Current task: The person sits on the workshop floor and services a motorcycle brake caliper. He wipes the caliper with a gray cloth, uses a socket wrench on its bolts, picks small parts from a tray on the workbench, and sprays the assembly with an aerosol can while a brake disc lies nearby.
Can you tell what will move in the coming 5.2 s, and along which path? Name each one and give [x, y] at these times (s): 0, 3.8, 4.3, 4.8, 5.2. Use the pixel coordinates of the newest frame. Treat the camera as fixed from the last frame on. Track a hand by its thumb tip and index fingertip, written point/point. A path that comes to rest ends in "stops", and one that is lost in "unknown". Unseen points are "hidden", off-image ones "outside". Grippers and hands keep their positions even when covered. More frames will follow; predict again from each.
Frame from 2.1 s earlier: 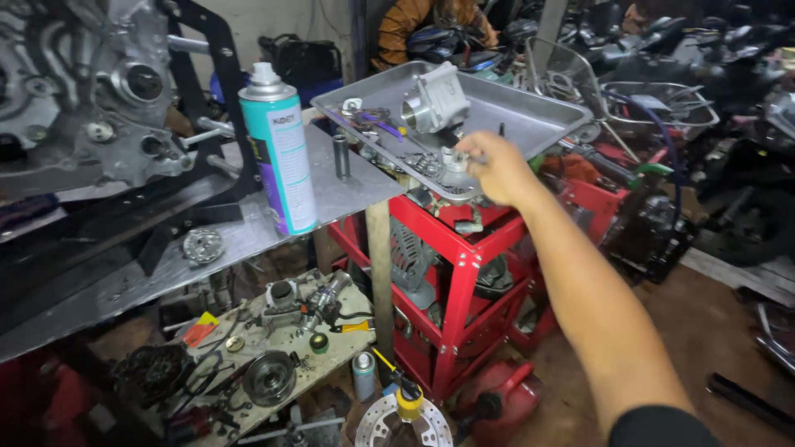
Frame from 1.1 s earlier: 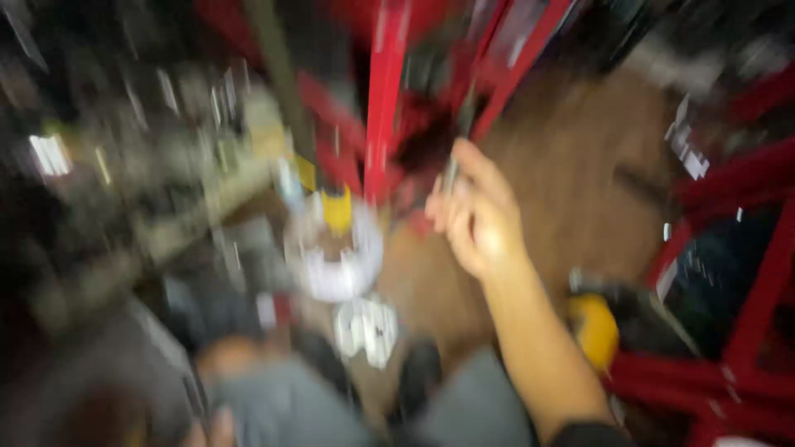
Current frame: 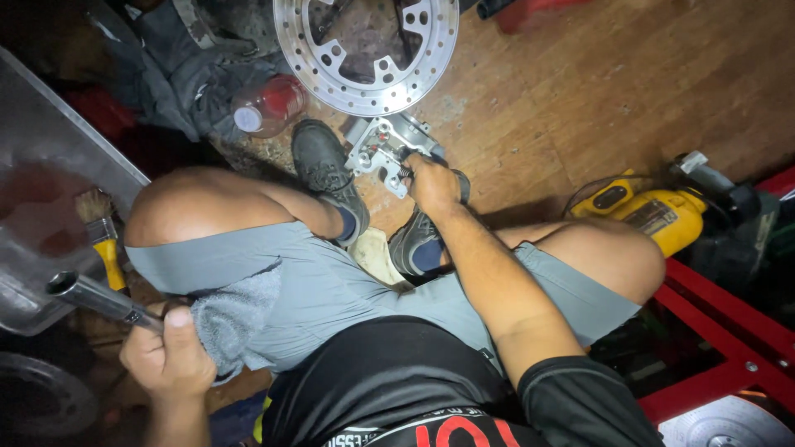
metal socket wrench: [109, 304] hidden hidden [145, 159] [43, 221]

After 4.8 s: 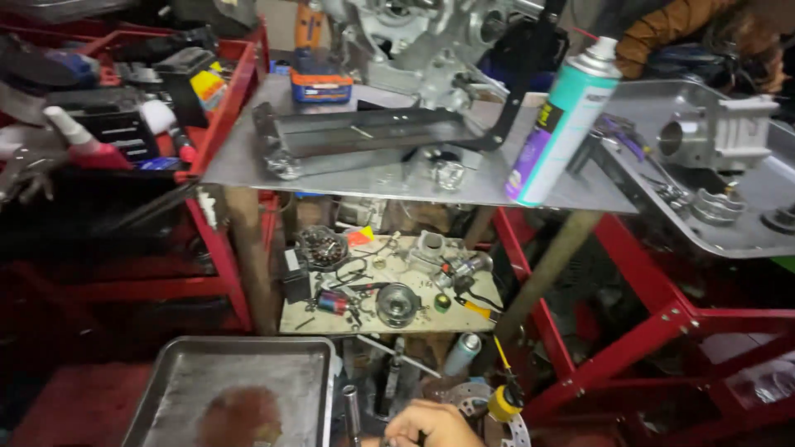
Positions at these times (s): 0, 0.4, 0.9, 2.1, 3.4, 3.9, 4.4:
metal socket wrench: [352, 413] [334, 403] hidden [320, 398] [331, 423] stops
small round metal spring retainer: hidden [373, 422] hidden [368, 420] outside [371, 446] [369, 444]
left hand: [240, 396]/[243, 402] [374, 435]/[377, 413] unknown
right hand: [392, 436]/[393, 437] [378, 419]/[375, 420] [429, 256]/[429, 266] [382, 359]/[387, 364] [407, 194]/[411, 188] [386, 186]/[393, 186] [400, 192]/[398, 187]

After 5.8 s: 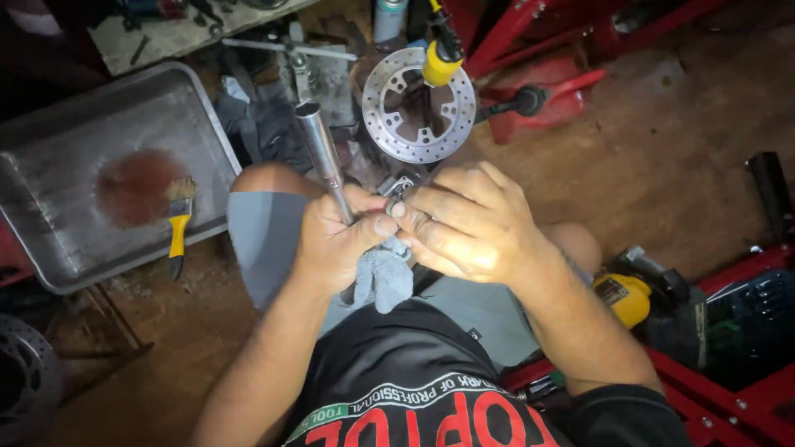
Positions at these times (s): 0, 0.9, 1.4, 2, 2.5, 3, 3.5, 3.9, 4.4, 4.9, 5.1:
metal socket wrench: [325, 161] [398, 158] [349, 131] [350, 138] [355, 141] [363, 140] [406, 162] [467, 218] [489, 227] [453, 240] [437, 245]
gray cloth: [383, 273] [403, 248] [378, 211] [376, 209] [382, 214] [392, 217] [445, 217] [468, 263] [466, 246] [448, 257] [432, 260]
left hand: [397, 220]/[391, 209] [430, 210]/[426, 198] [384, 169]/[386, 163] [389, 174]/[387, 168] [394, 181]/[390, 175] [396, 177]/[397, 178] [435, 182]/[446, 184] [452, 219]/[466, 207] [446, 229]/[440, 214] [425, 218]/[429, 216] [415, 225]/[416, 227]
right hand: [405, 235]/[401, 218] [439, 199]/[438, 198] [418, 219]/[418, 219] [414, 217]/[417, 221] [416, 219]/[414, 226] [420, 213]/[420, 218] [475, 207]/[467, 204] [468, 272]/[468, 258] [490, 274]/[493, 265] [467, 269]/[469, 255] [450, 265]/[450, 260]

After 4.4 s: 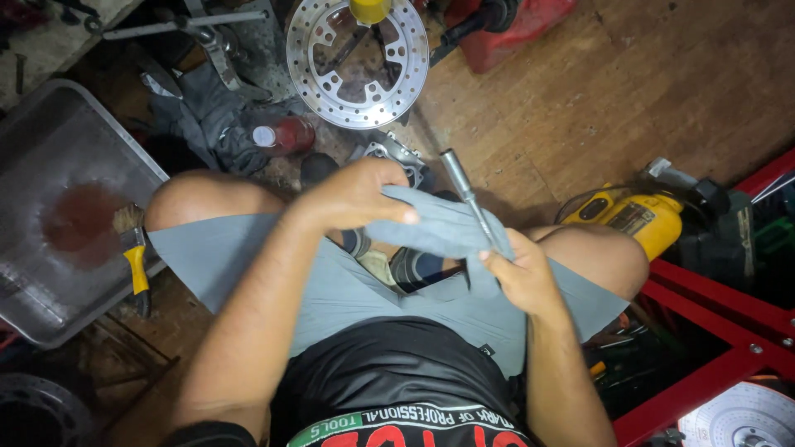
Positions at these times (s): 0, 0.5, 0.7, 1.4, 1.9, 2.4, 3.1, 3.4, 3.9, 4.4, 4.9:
metal socket wrench: [470, 199] [435, 217] [422, 220] [427, 205] [424, 205] [418, 201] [413, 199] [412, 201] [417, 209] [416, 203] [414, 201]
gray cloth: [445, 230] [437, 231] [423, 233] [424, 214] [423, 211] [418, 209] [415, 207] [413, 201] [419, 206] [417, 206] [426, 201]
left hand: [414, 220]/[406, 200] [408, 187]/[412, 183] [400, 196]/[402, 197] [394, 193]/[394, 194] [393, 189]/[398, 192] [397, 196]/[403, 197] [394, 197]/[402, 200] [395, 189]/[394, 169] [400, 204]/[405, 192] [406, 205]/[408, 205] [423, 197]/[416, 212]
right hand: [479, 253]/[481, 242] [455, 248]/[456, 229] [440, 241]/[441, 233] [446, 221]/[444, 217] [450, 224]/[447, 221] [435, 219]/[434, 216] [427, 213]/[427, 213] [424, 220]/[425, 218] [425, 226]/[426, 224] [426, 221]/[427, 220] [431, 215]/[427, 220]

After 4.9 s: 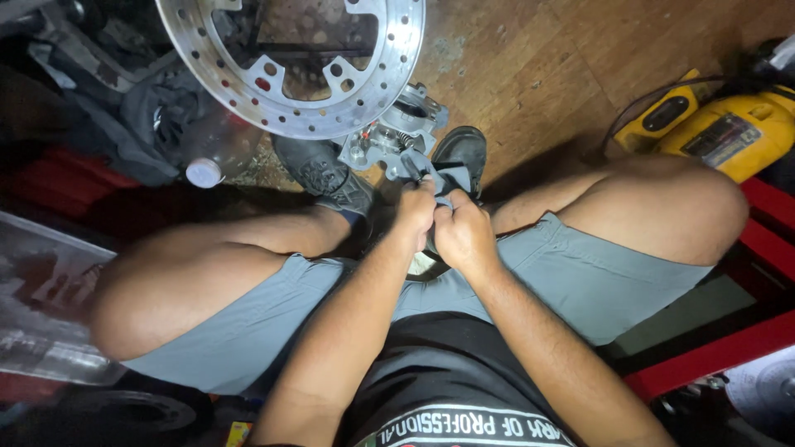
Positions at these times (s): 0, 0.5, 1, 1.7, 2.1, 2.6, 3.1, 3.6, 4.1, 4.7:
metal socket wrench: [420, 180] [415, 173] [413, 171] [413, 172] [414, 172] [415, 174] [418, 177] [454, 181] [464, 207] [256, 367]
gray cloth: [435, 178] [438, 174] [436, 172] [435, 172] [437, 174] [438, 177] [442, 194] [454, 257] [483, 261] outside
silver cast metal housing (caliper): [393, 133] [393, 133] [393, 133] [393, 133] [393, 133] [393, 133] [393, 133] [393, 133] [393, 133] [381, 118]
left hand: [430, 173]/[424, 183] [421, 179]/[419, 191] [418, 183]/[417, 200] [421, 183]/[420, 200] [421, 180]/[420, 196] [424, 181]/[421, 196] [431, 182]/[432, 196] [467, 195]/[463, 208] [498, 243]/[487, 241] [280, 398]/[240, 415]
right hand: [444, 207]/[440, 206] [457, 196]/[445, 207] [450, 189]/[442, 205] [450, 193]/[445, 211] [445, 194]/[441, 211] [445, 197]/[440, 215] [454, 209]/[447, 217] [456, 245]/[469, 221] [473, 260]/[469, 247] [439, 149]/[444, 123]

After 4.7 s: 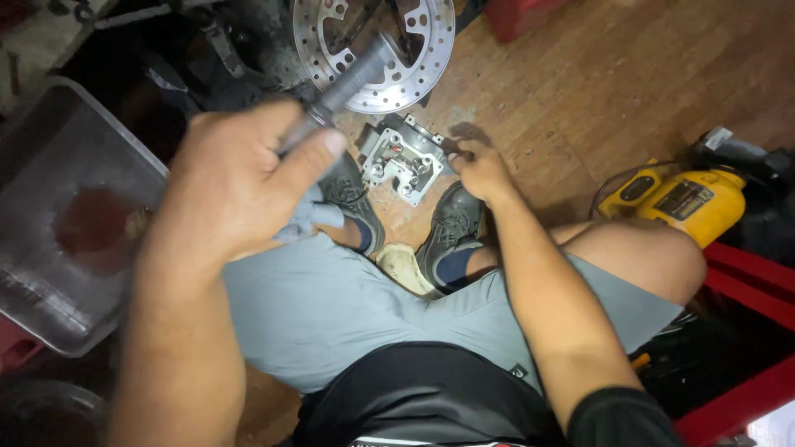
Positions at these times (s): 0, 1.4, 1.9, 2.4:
metal socket wrench: [333, 99] [382, 104] [388, 99] [385, 87]
gray cloth: [304, 217] [337, 172] hidden hidden
left hand: [337, 140]/[296, 170] [366, 118]/[347, 127] [369, 118]/[357, 117] [364, 103]/[360, 115]
right hand: [453, 157]/[457, 145] [404, 157]/[371, 166] [405, 197]/[411, 129] [384, 186]/[418, 133]

